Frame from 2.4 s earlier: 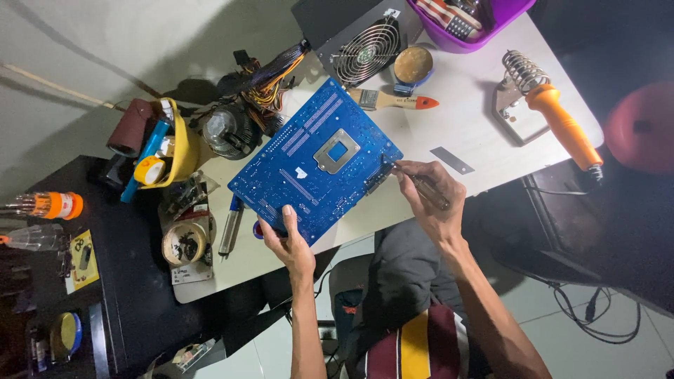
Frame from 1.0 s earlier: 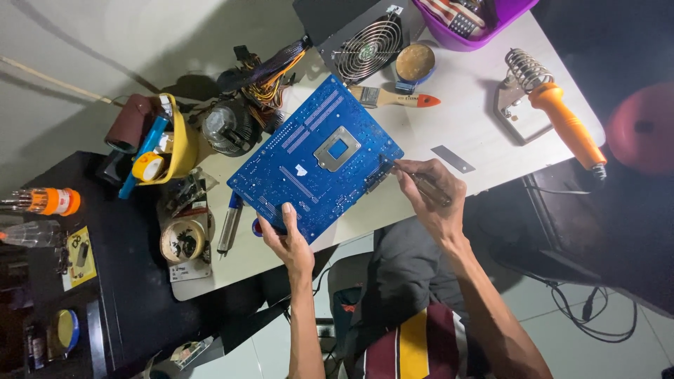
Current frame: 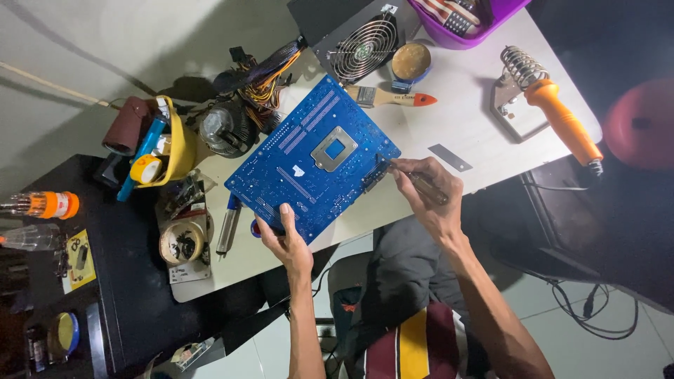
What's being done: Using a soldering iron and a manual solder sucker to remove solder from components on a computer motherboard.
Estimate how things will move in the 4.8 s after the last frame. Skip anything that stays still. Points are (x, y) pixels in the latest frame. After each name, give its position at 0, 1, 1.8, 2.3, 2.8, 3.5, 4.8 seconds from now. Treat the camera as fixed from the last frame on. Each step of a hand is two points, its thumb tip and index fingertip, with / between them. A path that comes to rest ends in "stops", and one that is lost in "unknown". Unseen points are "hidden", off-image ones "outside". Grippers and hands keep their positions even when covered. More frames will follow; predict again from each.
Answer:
small screwdriver with translucent amber handle: (419, 183) (414, 185) (416, 179) (415, 180) (415, 183) (415, 179) (428, 153)
right hand: (390, 172)/(395, 169) (387, 178)/(389, 169) (384, 168)/(390, 165) (384, 169)/(390, 166) (385, 169)/(391, 166) (384, 166)/(389, 165) (396, 150)/(402, 136)

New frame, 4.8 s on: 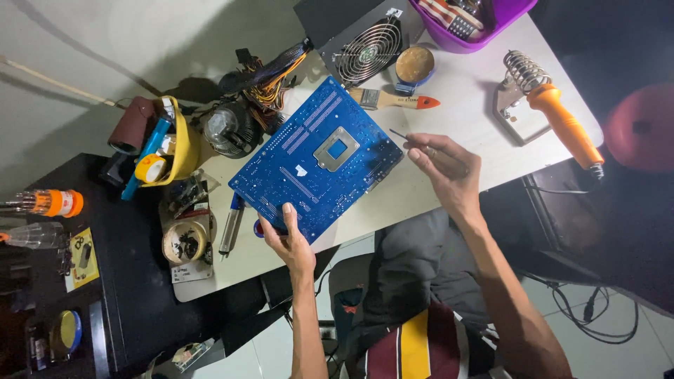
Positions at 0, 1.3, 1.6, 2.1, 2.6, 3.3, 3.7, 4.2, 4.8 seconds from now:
small screwdriver with translucent amber handle: (432, 154) (420, 121) stops
right hand: (401, 151)/(407, 137) (393, 130)/(410, 124) (394, 127)/(410, 127) (398, 125)/(413, 126) (392, 129)/(408, 130) (398, 126)/(412, 132) (397, 127)/(413, 131) stops

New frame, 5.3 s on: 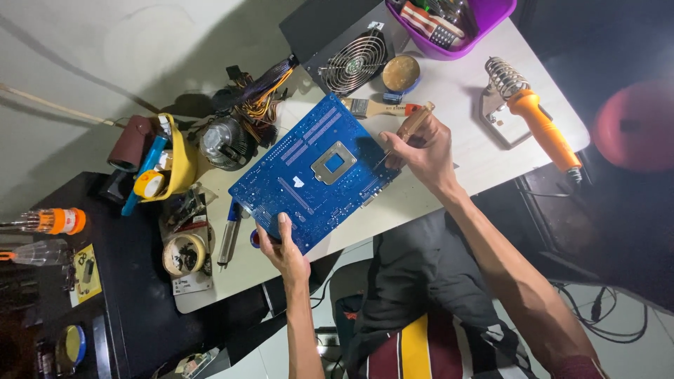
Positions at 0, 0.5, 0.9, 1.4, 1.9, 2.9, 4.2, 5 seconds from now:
small screwdriver with translucent amber handle: (408, 128) (407, 132) (406, 132) (407, 130) (406, 130) (406, 131) (413, 205) (411, 203)
right hand: (379, 139)/(394, 142) (379, 141)/(394, 143) (378, 141)/(393, 142) (378, 140)/(392, 142) (379, 140)/(393, 141) (377, 141)/(392, 142) (389, 195)/(387, 192) (386, 193)/(390, 187)

